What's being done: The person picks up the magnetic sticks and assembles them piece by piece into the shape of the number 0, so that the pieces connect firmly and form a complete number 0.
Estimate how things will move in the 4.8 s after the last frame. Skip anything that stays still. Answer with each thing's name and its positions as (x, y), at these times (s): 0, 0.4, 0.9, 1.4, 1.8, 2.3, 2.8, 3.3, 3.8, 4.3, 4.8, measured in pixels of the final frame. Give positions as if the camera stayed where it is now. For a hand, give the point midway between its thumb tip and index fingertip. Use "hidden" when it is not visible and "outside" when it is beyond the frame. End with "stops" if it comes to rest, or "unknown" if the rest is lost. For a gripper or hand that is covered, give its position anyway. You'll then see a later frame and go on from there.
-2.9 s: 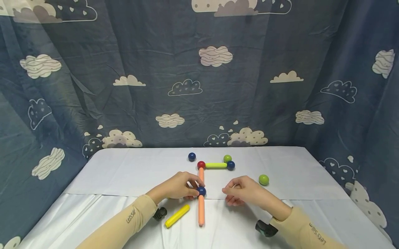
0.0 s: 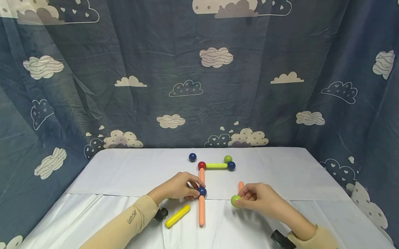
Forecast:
green magnetic ball: (236, 201) (224, 218) (212, 228) (207, 232) (206, 233) stops
left hand: (208, 191) (208, 191) (208, 191) (208, 191) (208, 191) (208, 191) (207, 190) (207, 201) (212, 224) (212, 232) (212, 232)
right hand: (242, 201) (231, 217) (218, 227) (213, 230) (213, 232) (211, 230) (216, 225) (223, 200) (210, 183) (195, 179) (188, 182)

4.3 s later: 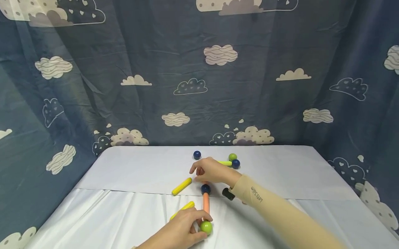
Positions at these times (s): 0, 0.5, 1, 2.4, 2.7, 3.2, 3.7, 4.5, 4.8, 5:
yellow magnetic stick: (182, 186) (182, 186) (183, 185) (233, 203) (236, 216) (234, 226) (231, 228) stops
right hand: (199, 177) (192, 180) (193, 183) (246, 207) (250, 219) (248, 227) (246, 230) (245, 229) (244, 227) (244, 215)

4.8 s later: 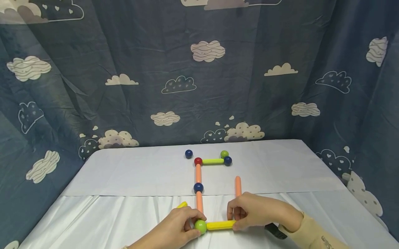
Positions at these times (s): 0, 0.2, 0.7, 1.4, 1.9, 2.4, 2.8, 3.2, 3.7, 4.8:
green magnetic ball: (224, 155) (224, 155) (224, 155) (224, 155) (223, 155) (224, 154) (227, 150) (236, 158) (246, 187) (248, 224)
right hand: (237, 224) (236, 212) (234, 164) (228, 148) (227, 151) (227, 151) (230, 149) (238, 156) (250, 186) (251, 222)

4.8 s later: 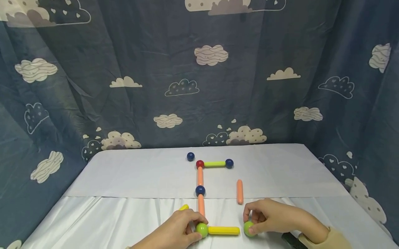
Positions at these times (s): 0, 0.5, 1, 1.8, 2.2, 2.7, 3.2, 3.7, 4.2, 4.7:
orange magnetic stick: (240, 192) (240, 192) (240, 192) (240, 192) (239, 192) (238, 192) (241, 193) (243, 200) (244, 205) (243, 206)
right hand: (253, 226) (251, 228) (249, 229) (250, 200) (247, 190) (244, 190) (246, 191) (247, 197) (248, 202) (248, 204)

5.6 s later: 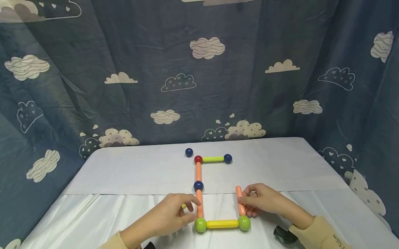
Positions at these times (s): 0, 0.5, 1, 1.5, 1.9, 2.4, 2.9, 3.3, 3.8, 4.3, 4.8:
dark blue magnetic ball: (189, 152) (189, 152) (189, 152) (189, 152) (189, 153) (188, 151) (197, 147) (212, 153) (226, 165) (233, 178) (234, 183)
left hand: (205, 212) (190, 159) (193, 149) (196, 151) (196, 152) (196, 150) (204, 147) (218, 152) (232, 165) (239, 179) (240, 183)

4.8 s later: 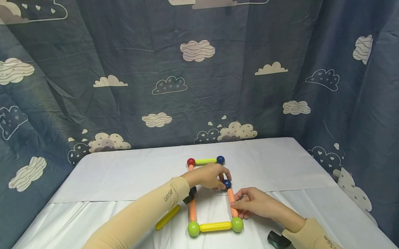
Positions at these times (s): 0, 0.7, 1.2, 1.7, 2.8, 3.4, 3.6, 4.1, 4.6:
yellow magnetic stick: (168, 217) (168, 217) (168, 217) (168, 217) (168, 216) (172, 202) (185, 186) (216, 167) (221, 166)
left hand: (232, 185) (232, 181) (218, 180) (191, 193) (176, 217) (181, 202) (193, 187) (222, 168) (227, 166)

